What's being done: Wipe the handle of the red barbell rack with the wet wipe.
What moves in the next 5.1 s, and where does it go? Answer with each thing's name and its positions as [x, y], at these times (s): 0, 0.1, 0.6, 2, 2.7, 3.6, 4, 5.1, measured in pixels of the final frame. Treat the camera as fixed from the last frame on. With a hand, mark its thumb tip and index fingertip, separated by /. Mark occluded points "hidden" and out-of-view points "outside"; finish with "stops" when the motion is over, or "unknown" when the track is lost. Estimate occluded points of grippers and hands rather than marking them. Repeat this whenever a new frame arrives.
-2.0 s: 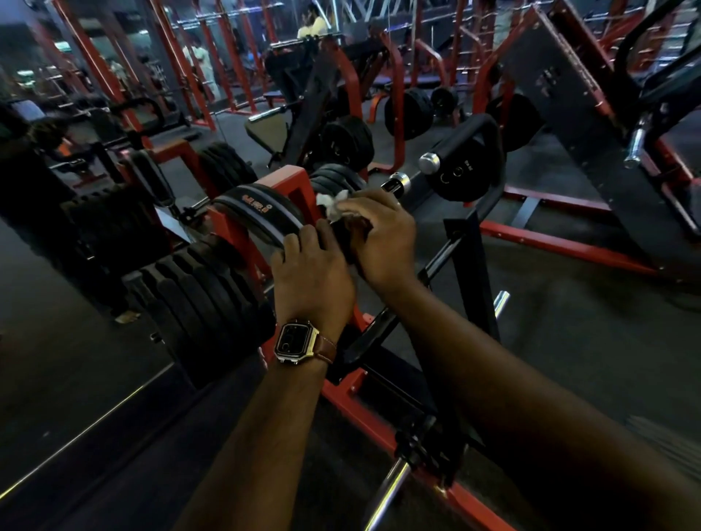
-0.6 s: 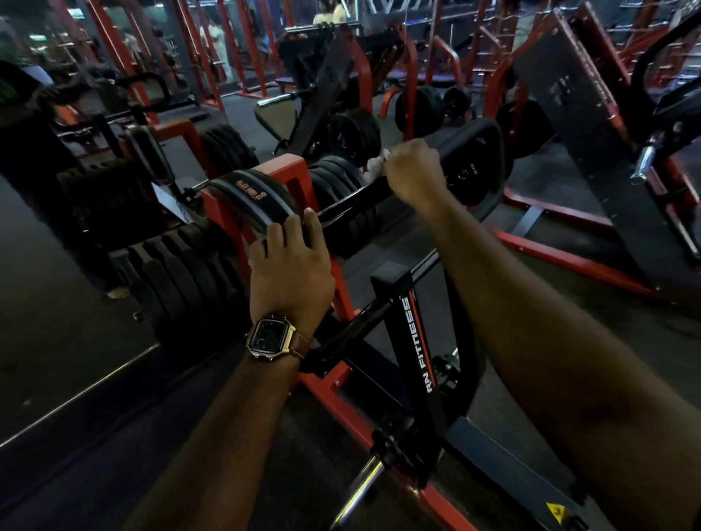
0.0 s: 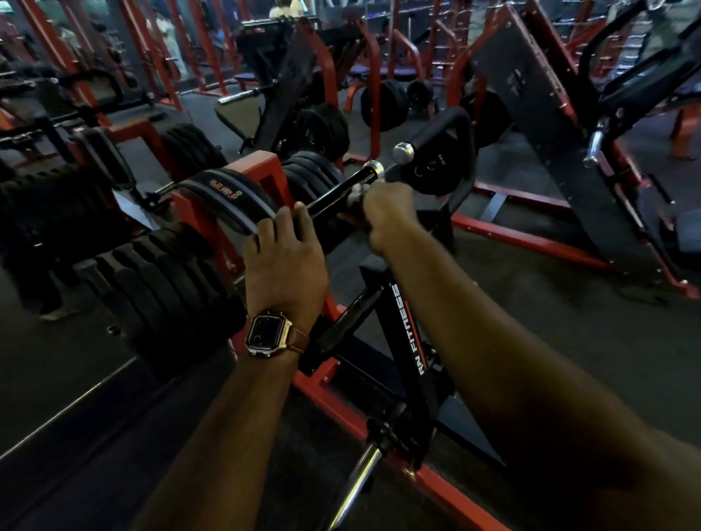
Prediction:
crumpled white wet wipe: [357, 195] [343, 205] [384, 264] hidden hidden outside outside outside
left hand: [299, 248]/[288, 208] [299, 246]/[288, 209] [358, 296]/[376, 271] unknown
right hand: [359, 195]/[355, 192] [339, 212]/[337, 215] [371, 286]/[365, 284] unknown

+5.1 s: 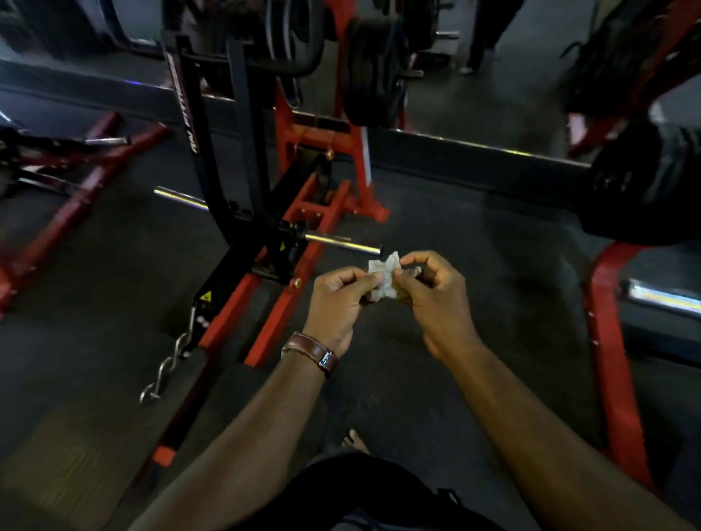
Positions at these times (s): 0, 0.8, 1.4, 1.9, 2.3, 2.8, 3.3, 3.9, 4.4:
crumpled white wet wipe: [384, 276] [332, 113] [258, 43] [265, 57] [258, 60] [249, 62] [254, 61] [261, 61] [261, 70]
left hand: [379, 280]/[378, 290] [327, 114]/[325, 110] [257, 72]/[266, 70] [259, 75]/[271, 70] [258, 75]/[268, 68] [248, 67]/[260, 63] [265, 70]/[267, 64] [256, 79]/[262, 66] [245, 69]/[260, 64]
right hand: [397, 276]/[400, 265] [335, 108]/[330, 99] [262, 39]/[258, 33] [261, 54]/[260, 56] [255, 64]/[258, 61] [253, 61]/[254, 64] [268, 65]/[273, 73] [263, 65]/[261, 68] [261, 72]/[263, 74]

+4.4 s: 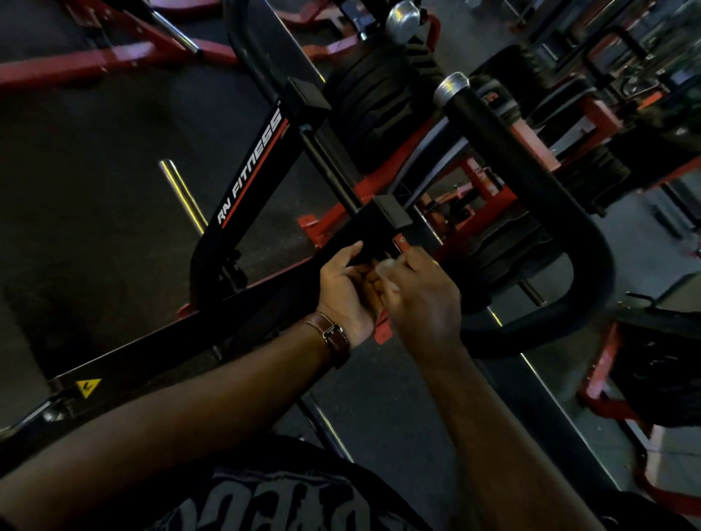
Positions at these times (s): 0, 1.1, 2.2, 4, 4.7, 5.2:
crumpled white wet wipe: [387, 269] [409, 275] [415, 328] [426, 279] [455, 366] [476, 330]
left hand: [365, 247]/[392, 263] [394, 263]/[408, 271] [401, 265]/[403, 275] [414, 288]/[413, 276] [418, 307]/[431, 290] [422, 305]/[430, 290]
right hand: [384, 276]/[384, 275] [419, 277]/[421, 282] [414, 335]/[423, 335] [426, 283]/[425, 287] [448, 362]/[454, 355] [445, 341]/[459, 328]

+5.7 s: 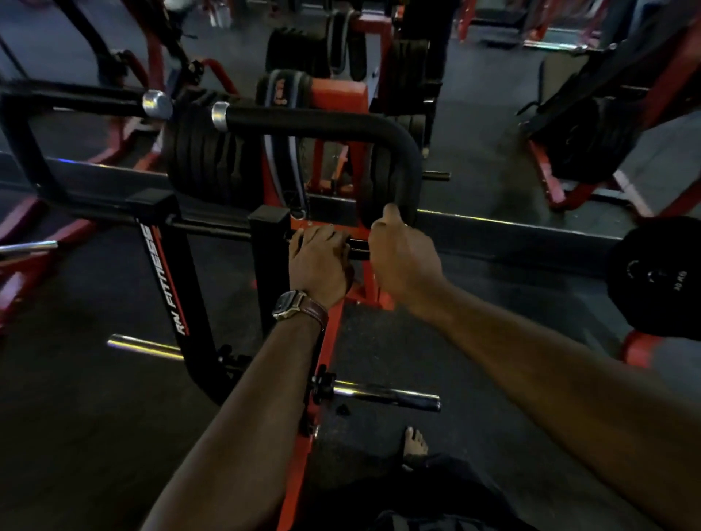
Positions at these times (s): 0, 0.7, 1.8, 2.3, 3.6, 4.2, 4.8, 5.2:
crumpled white wet wipe: [388, 239] [401, 251] [404, 191] [382, 184] [425, 182] [405, 163] [419, 191] [412, 157]
left hand: [347, 253]/[347, 246] [346, 257]/[358, 234] [358, 247]/[364, 248] [351, 243]/[349, 253] [376, 228]/[373, 238] [382, 229]/[376, 227] [370, 231]/[373, 237] [365, 225]/[360, 233]
right hand: [386, 232]/[385, 228] [398, 256]/[399, 252] [404, 187]/[401, 195] [386, 193]/[385, 179] [420, 179]/[412, 178] [410, 164]/[409, 167] [423, 194]/[420, 190] [413, 165]/[399, 164]

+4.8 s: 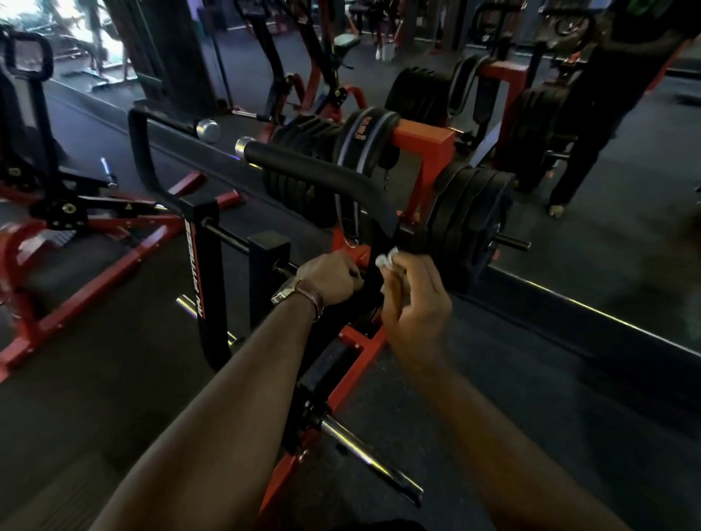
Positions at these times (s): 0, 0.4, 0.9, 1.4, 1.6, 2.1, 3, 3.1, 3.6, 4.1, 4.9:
crumpled white wet wipe: [387, 261] [401, 223] [364, 241] [403, 230] [376, 202] [373, 178] [351, 175] [367, 185] [366, 187] [341, 204] [342, 165]
left hand: [356, 284]/[350, 291] [353, 276]/[348, 282] [347, 272]/[345, 271] [346, 279]/[346, 286] [367, 269]/[360, 279] [355, 284]/[362, 284] [294, 176]/[335, 186] [297, 164]/[334, 173] [316, 183]/[323, 186] [328, 211]/[303, 176] [325, 213]/[303, 182]
right hand: [390, 266]/[389, 260] [400, 231]/[385, 226] [374, 243]/[361, 242] [396, 233]/[387, 236] [376, 205]/[378, 193] [377, 174]/[381, 164] [351, 183]/[358, 173] [362, 197]/[369, 186] [362, 192]/[362, 185] [352, 184]/[336, 192] [345, 197]/[337, 183]

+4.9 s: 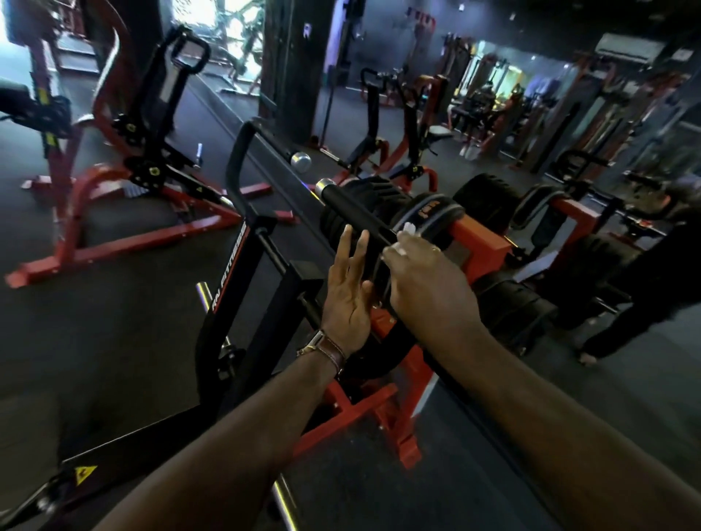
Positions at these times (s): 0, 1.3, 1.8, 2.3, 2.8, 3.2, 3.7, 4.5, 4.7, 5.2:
crumpled white wet wipe: [403, 238] [379, 240] [366, 209] [356, 200] [356, 215] [355, 216] [350, 205] [326, 185] [323, 183] [316, 174]
left hand: [370, 271]/[362, 236] [330, 203]/[347, 188] [336, 181]/[354, 195] [336, 179]/[348, 192] [333, 181]/[344, 183] [332, 180]/[340, 190] [326, 179]/[340, 184] [303, 161]/[338, 183] [300, 163]/[337, 183] [293, 162]/[338, 182]
right hand: [394, 265]/[392, 250] [386, 221]/[384, 224] [358, 235]/[355, 216] [345, 214]/[341, 212] [353, 204]/[352, 212] [360, 206]/[353, 228] [352, 206]/[358, 211] [332, 216]/[331, 187] [328, 203]/[327, 184] [321, 196]/[319, 167]

